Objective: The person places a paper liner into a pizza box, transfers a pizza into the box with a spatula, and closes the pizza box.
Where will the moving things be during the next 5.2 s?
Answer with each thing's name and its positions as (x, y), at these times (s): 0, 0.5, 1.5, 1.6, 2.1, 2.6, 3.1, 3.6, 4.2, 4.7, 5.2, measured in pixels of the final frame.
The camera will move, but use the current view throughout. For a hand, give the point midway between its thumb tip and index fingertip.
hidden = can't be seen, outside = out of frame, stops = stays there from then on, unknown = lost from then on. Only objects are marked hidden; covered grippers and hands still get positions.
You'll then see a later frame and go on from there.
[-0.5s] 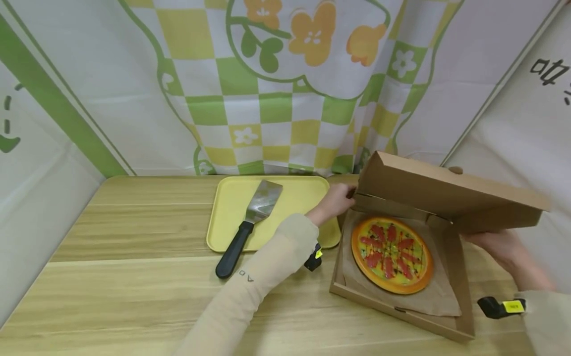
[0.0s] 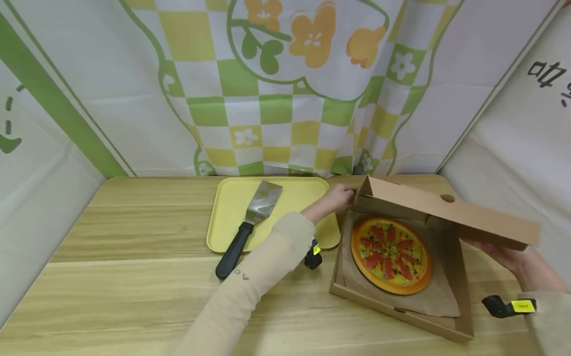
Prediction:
cardboard pizza box with hinged lid: (419, 220) (417, 245) (410, 255) (410, 256) (410, 257) (409, 257) (409, 256) (409, 255) (408, 256) (406, 258) hidden
left hand: (348, 194) (353, 201) (350, 205) (349, 206) (351, 223) (353, 239) (349, 252) (348, 254) (347, 256) (343, 263) unknown

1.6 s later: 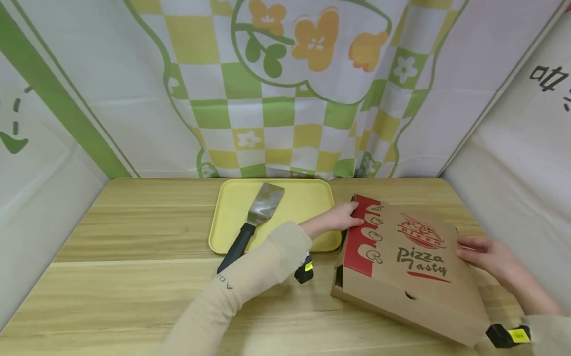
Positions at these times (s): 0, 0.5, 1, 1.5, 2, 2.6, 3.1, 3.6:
left hand: (351, 209) (353, 225) (355, 241) (351, 254) (350, 256) (348, 258) (345, 265) unknown
right hand: (444, 243) (441, 251) (443, 267) (444, 288) (445, 291) (442, 294) (437, 296) unknown

